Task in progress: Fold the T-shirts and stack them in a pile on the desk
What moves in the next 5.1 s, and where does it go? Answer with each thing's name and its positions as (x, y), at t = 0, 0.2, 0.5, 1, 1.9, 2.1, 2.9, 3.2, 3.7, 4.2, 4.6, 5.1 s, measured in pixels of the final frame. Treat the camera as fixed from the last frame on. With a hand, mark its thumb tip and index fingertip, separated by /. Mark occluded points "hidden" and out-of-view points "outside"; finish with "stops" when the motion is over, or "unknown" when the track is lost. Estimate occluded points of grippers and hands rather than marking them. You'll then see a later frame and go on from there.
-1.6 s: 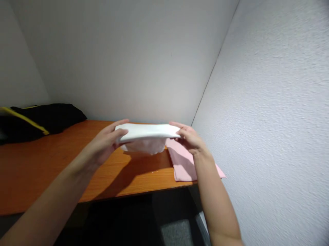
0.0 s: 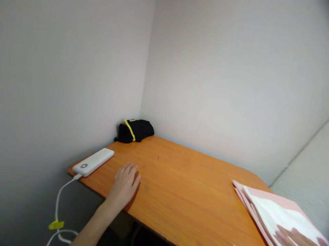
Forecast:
black T-shirt with white logo: (141, 128) (141, 128) (141, 128) (140, 127) (203, 208) (210, 212) (191, 213) (194, 233) (197, 218) (199, 205) (174, 198) (169, 196)
left hand: (139, 176)/(139, 168) (132, 176)/(131, 168) (131, 175)/(131, 168) (130, 176)/(131, 168) (149, 179)/(149, 172) (167, 195)/(183, 188) outside (183, 208)/(178, 208) unknown

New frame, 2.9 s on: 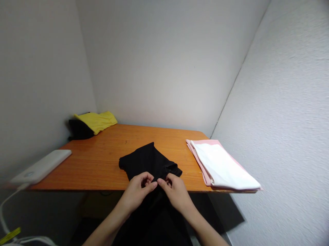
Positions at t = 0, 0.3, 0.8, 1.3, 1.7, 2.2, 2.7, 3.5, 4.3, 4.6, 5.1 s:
black T-shirt with white logo: (150, 167) (150, 177) (150, 167) (150, 158) (145, 166) (142, 168) (141, 166) (133, 160) (127, 166) (127, 171) (128, 167)
left hand: (159, 185)/(153, 186) (138, 164)/(136, 167) unknown
right hand: (158, 180)/(164, 187) (171, 171)/(172, 175) unknown

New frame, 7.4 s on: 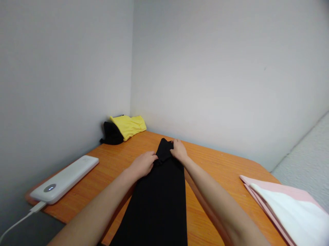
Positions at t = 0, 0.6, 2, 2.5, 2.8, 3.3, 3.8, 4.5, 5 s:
black T-shirt with white logo: (160, 195) (158, 205) (169, 226) outside (186, 223) (174, 210) (172, 213) (170, 206) (178, 230)
left hand: (153, 163)/(160, 162) (152, 164)/(159, 163) outside unknown
right hand: (171, 149)/(170, 143) (163, 156)/(164, 147) outside outside (224, 179)/(212, 181) (189, 206)/(200, 203) (191, 207)/(200, 205) (193, 207)/(201, 204) (209, 244)/outside

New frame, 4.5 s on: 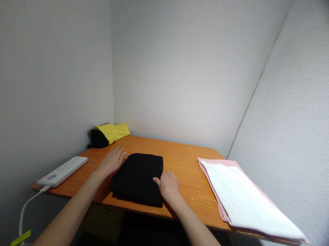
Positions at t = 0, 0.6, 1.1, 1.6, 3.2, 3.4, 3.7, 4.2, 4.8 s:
black T-shirt with white logo: (140, 178) (139, 182) (140, 202) (188, 179) (227, 185) stops
yellow T-shirt: (114, 131) (114, 131) (114, 131) (114, 131) (114, 131) (114, 131) (114, 131) (114, 131) (146, 156)
left hand: (130, 163)/(128, 159) (112, 190)/(109, 195) unknown
right hand: (156, 177)/(163, 177) (161, 192)/(166, 196) (163, 198)/(168, 201) (211, 172)/(212, 156) unknown

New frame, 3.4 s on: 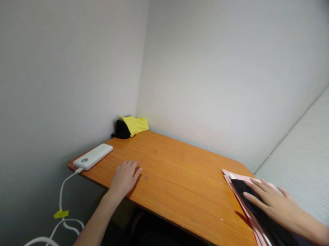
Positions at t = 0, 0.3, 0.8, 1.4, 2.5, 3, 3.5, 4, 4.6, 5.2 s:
yellow T-shirt: (136, 124) (136, 124) (136, 124) (170, 156) (170, 213) (187, 172) (231, 129) (183, 166) (169, 186) (169, 180)
left hand: (142, 168)/(142, 167) (134, 170)/(134, 163) stops
right hand: (236, 191)/(230, 177) (151, 153)/(153, 144) (134, 132)/(131, 131) (191, 171)/(184, 165) (187, 198)/(190, 190) (256, 167)/(245, 166) unknown

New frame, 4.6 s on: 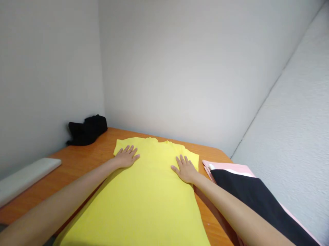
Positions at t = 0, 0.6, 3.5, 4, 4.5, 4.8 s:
yellow T-shirt: (149, 191) (150, 183) (129, 203) (130, 190) (136, 176) (135, 178)
left hand: (140, 156)/(137, 149) (141, 148)/(140, 142) outside unknown
right hand: (172, 166)/(177, 157) (172, 155)/(178, 149) (130, 155)/(138, 148) (133, 150)/(138, 144) (133, 150)/(140, 144) (140, 146)/(142, 142)

